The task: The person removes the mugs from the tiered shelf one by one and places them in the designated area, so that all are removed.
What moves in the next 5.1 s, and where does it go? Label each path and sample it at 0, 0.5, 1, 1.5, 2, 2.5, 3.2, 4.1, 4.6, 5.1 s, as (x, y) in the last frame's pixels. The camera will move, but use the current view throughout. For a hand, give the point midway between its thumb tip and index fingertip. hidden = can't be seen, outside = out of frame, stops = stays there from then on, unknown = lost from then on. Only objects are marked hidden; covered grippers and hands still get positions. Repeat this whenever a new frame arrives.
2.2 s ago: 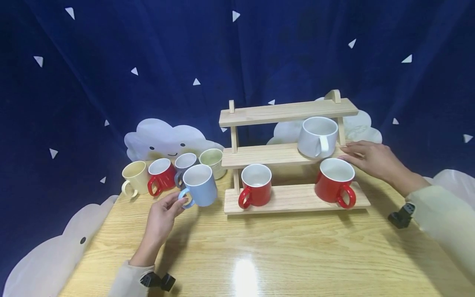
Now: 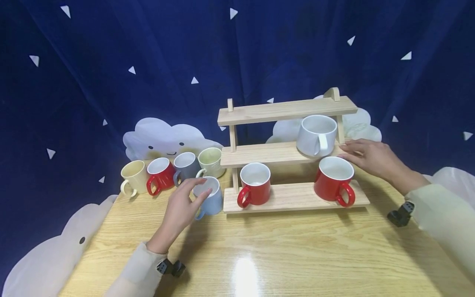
wide white mug: (317, 135) (317, 135) (317, 135) (317, 135) (317, 135) (317, 135) (316, 135) (310, 137) (303, 141) (287, 135)
left hand: (211, 186) (240, 173) (267, 163) (290, 155) (309, 152) (322, 147) (313, 144) (300, 140) (290, 143) (270, 138)

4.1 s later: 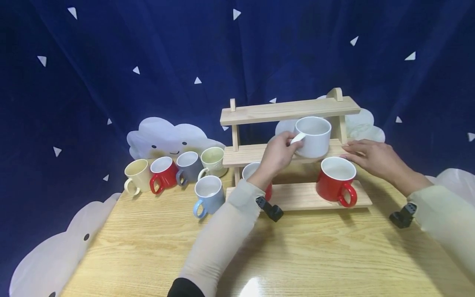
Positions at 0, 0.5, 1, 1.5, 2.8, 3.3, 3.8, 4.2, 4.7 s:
wide white mug: (312, 137) (306, 141) (289, 135) (260, 134) (209, 157) (190, 169) (173, 179) (171, 188) (177, 194)
left hand: (302, 140) (292, 143) (272, 138) (242, 139) (191, 166) (174, 180) (159, 192) (158, 199) (166, 205)

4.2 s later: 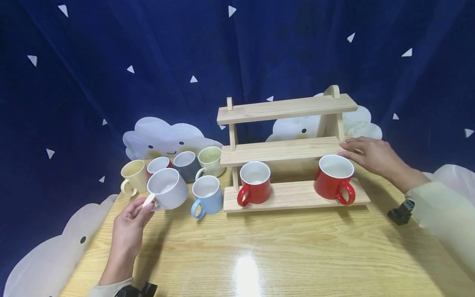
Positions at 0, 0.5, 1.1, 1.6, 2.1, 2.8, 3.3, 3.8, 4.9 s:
wide white mug: (167, 189) (174, 195) (179, 200) stops
left hand: (154, 200) (163, 205) (169, 211) (168, 211) (174, 200) (210, 196) (231, 197) (245, 196) (243, 196)

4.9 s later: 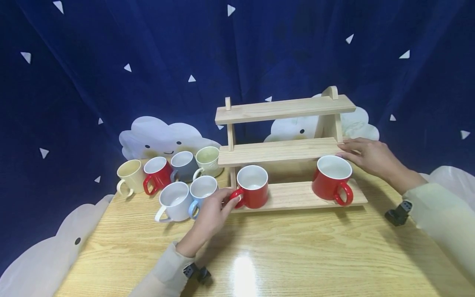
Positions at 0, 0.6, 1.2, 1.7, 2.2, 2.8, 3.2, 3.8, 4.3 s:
red mug with white inside: (252, 186) (244, 196) (215, 185) (186, 180) (158, 179) (131, 184) (129, 189) (135, 199) (141, 202)
left hand: (241, 196) (228, 204) (198, 197) (169, 194) (140, 194) (116, 199) (114, 204) (121, 212) (130, 214)

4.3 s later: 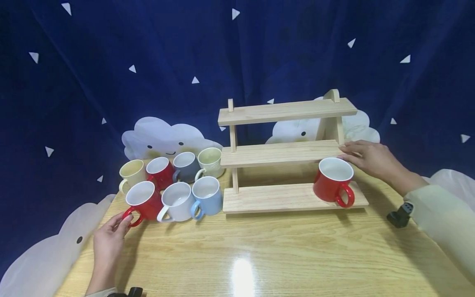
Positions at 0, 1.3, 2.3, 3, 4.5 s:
left hand: (132, 213) (136, 216) (170, 198) (221, 196) (313, 203)

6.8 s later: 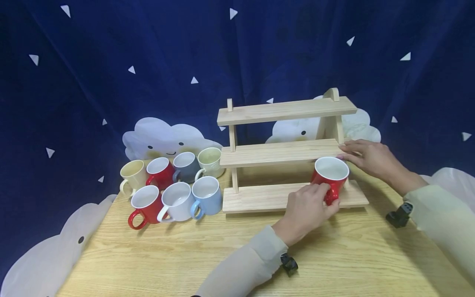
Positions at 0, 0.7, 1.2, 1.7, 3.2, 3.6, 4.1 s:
red mug with white inside: (330, 177) (326, 178) (323, 181) (315, 185) (244, 173) (220, 170) (185, 170)
left hand: (333, 197) (315, 190) (311, 188) (299, 189) (225, 181) (202, 180) (168, 181)

